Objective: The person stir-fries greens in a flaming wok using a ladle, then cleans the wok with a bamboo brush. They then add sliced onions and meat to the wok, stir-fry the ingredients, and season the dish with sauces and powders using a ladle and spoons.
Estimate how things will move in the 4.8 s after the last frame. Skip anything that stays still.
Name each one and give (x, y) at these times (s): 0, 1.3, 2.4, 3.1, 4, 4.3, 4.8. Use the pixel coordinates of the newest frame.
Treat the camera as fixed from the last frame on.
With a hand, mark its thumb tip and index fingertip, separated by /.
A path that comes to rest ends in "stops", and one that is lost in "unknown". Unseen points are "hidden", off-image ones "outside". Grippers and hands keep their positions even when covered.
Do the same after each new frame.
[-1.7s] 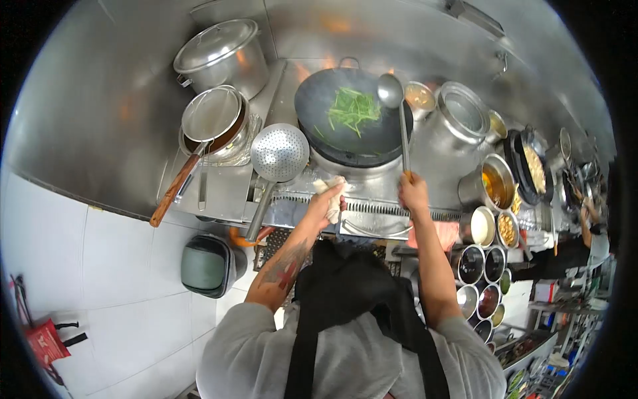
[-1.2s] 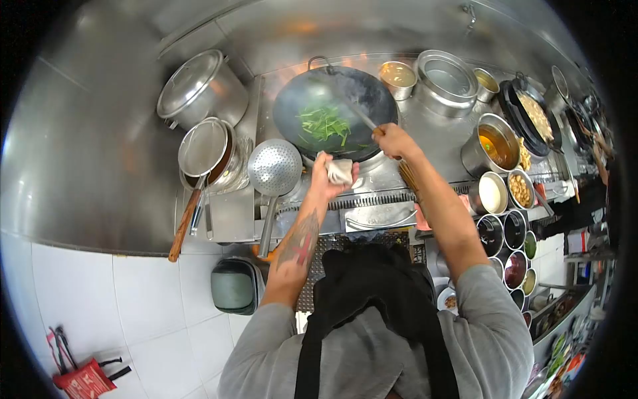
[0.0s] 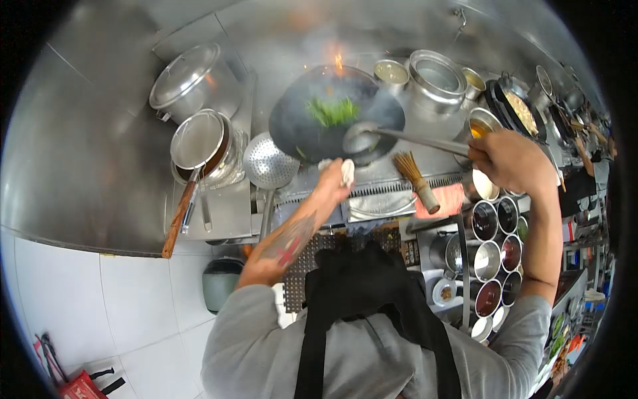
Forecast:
black wok: (337, 116) (333, 105) (333, 94) (341, 115) (334, 116) (330, 101) (330, 98)
long steel ladle with wooden grip: (407, 138) (371, 107) (373, 86) (418, 135) (377, 110) (377, 128) (351, 114)
white cloth: (345, 172) (346, 168) (321, 200) (349, 167) (348, 181) (343, 138) (319, 198)
leafy greens: (333, 111) (326, 75) (324, 100) (355, 103) (319, 63) (327, 102) (322, 103)
left hand: (339, 150)/(345, 154) (344, 153)/(348, 155) (313, 192)/(329, 182) (341, 144)/(346, 144) (346, 162)/(350, 161) (337, 126)/(341, 127) (317, 180)/(326, 182)
right hand: (475, 152)/(475, 146) (411, 152)/(414, 148) (382, 113)/(383, 120) (477, 161)/(469, 145) (413, 171)/(416, 155) (395, 196)/(398, 188) (382, 148)/(382, 149)

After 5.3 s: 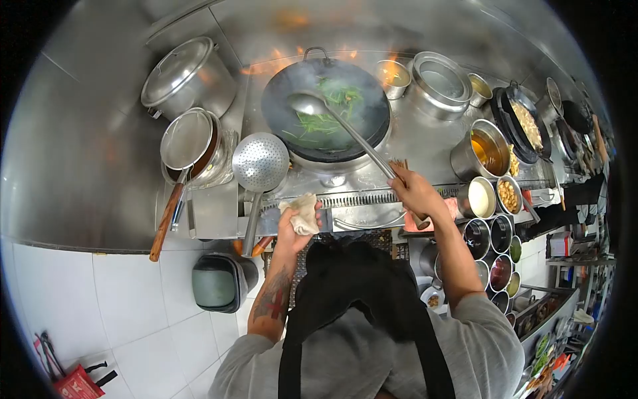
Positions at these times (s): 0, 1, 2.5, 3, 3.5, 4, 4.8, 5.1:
black wok: (325, 106) (323, 115) (335, 140) (435, 346) outside outside outside outside
long steel ladle with wooden grip: (349, 130) (375, 162) (349, 199) outside outside outside outside outside
white cloth: (302, 214) (329, 155) (314, 195) (356, 350) (384, 395) (439, 390) outside outside
leafy greens: (329, 110) hidden (329, 146) (451, 386) outside outside stops
left hand: (297, 209)/(312, 197) (322, 146)/(329, 147) (318, 183)/(318, 188) (366, 346)/(364, 352) (397, 394)/(389, 398) (447, 390)/(441, 394) outside outside
right hand: (390, 175)/(389, 165) (427, 193)/(421, 176) (362, 210)/(356, 208) outside outside outside outside outside

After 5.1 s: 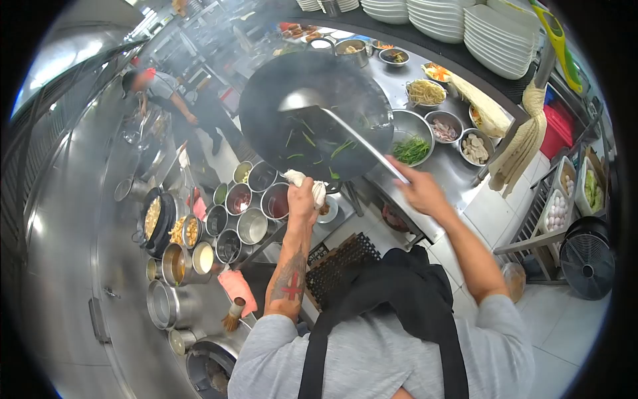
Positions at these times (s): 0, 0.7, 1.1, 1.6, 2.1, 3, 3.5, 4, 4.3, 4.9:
black wok: (316, 116) (305, 109) (301, 105) (300, 101) (303, 89) (212, 348) (212, 390) (216, 383) stops
long steel ladle with wooden grip: (349, 130) (376, 157) (363, 136) (383, 115) (452, 156) (273, 234) (169, 316) (156, 358) (160, 356) (147, 313)
white cloth: (312, 187) (314, 174) (316, 170) (316, 165) (317, 145) (255, 375) (229, 386) (254, 394) (281, 392) (287, 386)
left hand: (312, 179)/(312, 180) (312, 166)/(307, 169) (312, 162)/(308, 166) (315, 156)/(309, 159) (318, 138)/(314, 140) (244, 372)/(248, 367) (228, 388)/(229, 385) (244, 394)/(246, 388) (278, 393)/(274, 387) (286, 384)/(281, 384)
right hand: (404, 186)/(396, 160) (423, 202)/(414, 182) (407, 188)/(400, 166) (439, 162)/(427, 140) (477, 202)/(473, 181) (321, 278)/(331, 278) (236, 316)/(239, 309) (173, 339)/(172, 337) (166, 343)/(168, 342) (153, 304)/(155, 306)

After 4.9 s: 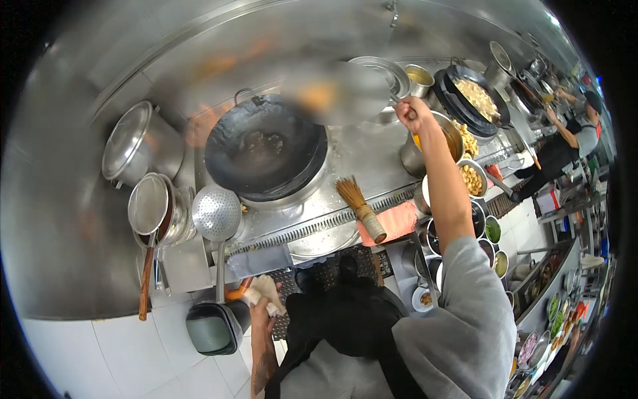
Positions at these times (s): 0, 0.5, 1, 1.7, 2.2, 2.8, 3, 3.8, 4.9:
black wok: (265, 147) (265, 147) (265, 147) (265, 147) (265, 147) (265, 147) (265, 147) (258, 151) (250, 149)
long steel ladle with wooden grip: (391, 98) (323, 144) (385, 88) (366, 95) (299, 187) (380, 209) stops
white cloth: (264, 293) (264, 265) (259, 276) (261, 265) (243, 288) (245, 321) (260, 281) (264, 195) (259, 194)
bamboo wok brush: (361, 208) (361, 208) (361, 208) (361, 208) (361, 208) (361, 208) (354, 203) (233, 162) (253, 172)
left hand: (268, 297)/(265, 280) (260, 266)/(271, 251) (259, 270)/(264, 261) (269, 273)/(261, 267) (249, 292)/(239, 290) (241, 320)/(251, 309) (249, 277)/(268, 265) (266, 187)/(263, 189) (256, 187)/(255, 192)
right hand: (398, 101)/(393, 103) (375, 161)/(363, 166) (405, 130)/(409, 126) (394, 97)/(382, 102) (349, 214)/(347, 212) (389, 239)/(396, 232) (364, 225)/(370, 208) (241, 153)/(243, 149) (250, 163)/(256, 159)

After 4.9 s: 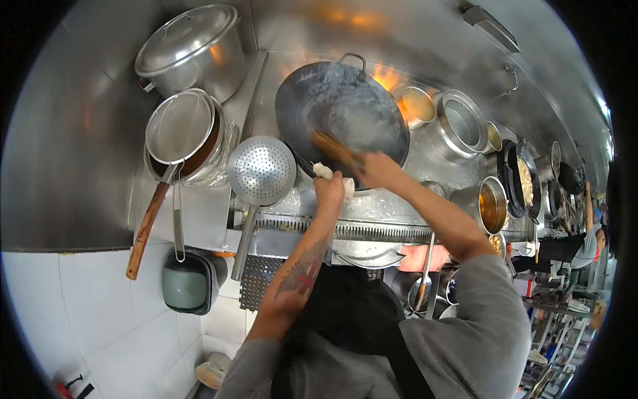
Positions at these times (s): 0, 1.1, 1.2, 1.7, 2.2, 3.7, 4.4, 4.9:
black wok: (342, 124) (364, 132) (386, 130) (356, 141) (370, 131) (373, 132) (374, 122) (355, 119)
white cloth: (334, 178) (302, 170) (320, 175) (290, 191) (349, 184) (285, 235) (282, 239) (282, 239)
bamboo wok brush: (339, 152) (361, 180) (342, 184) (427, 169) hidden (350, 143) (381, 86) (371, 107)
left hand: (337, 170)/(327, 172) (310, 165)/(305, 159) (319, 172)/(305, 156) (292, 179)/(288, 168) (348, 174)/(349, 173) (288, 235)/(266, 233) (387, 190)/(382, 186) (381, 188)/(377, 184)
right hand: (350, 145)/(353, 141) (388, 227)/(392, 202) (366, 231)/(368, 202) (429, 190)/(429, 184) (526, 56)/(523, 42) (390, 151)/(387, 131) (386, 102)/(391, 99) (376, 118)/(376, 119)

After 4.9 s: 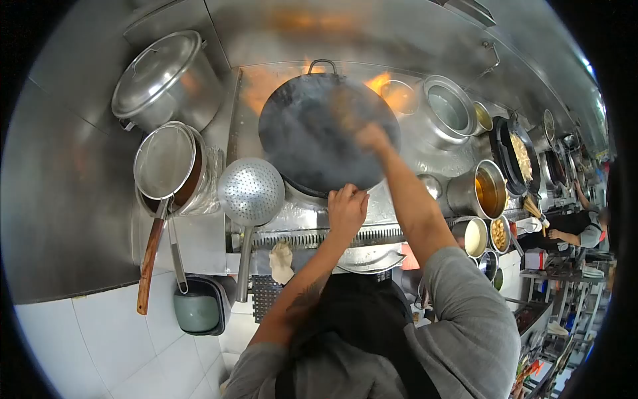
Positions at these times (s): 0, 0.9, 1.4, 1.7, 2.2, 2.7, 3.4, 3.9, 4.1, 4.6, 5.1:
black wok: (329, 134) (320, 130) (339, 139) (371, 179) (361, 159) (375, 186) hidden hidden hidden hidden hidden
bamboo wok brush: (349, 112) (370, 103) (438, 168) (410, 215) (407, 229) stops
left hand: (369, 198)/(364, 194) (372, 207)/(363, 194) (372, 204)/(364, 194) (380, 225)/(373, 219) (373, 204)/(367, 194) (352, 333)/(346, 330) (380, 334)/(379, 325) (381, 364)/(379, 354) (384, 366)/(383, 357) (383, 359)/(382, 350) (380, 358)/(377, 348)
right hand: (354, 124)/(356, 124) (368, 121)/(370, 119) (449, 191)/(452, 184) (421, 244)/(426, 237) (396, 331)/(401, 323) (360, 354)/(348, 354) outside outside outside outside outside

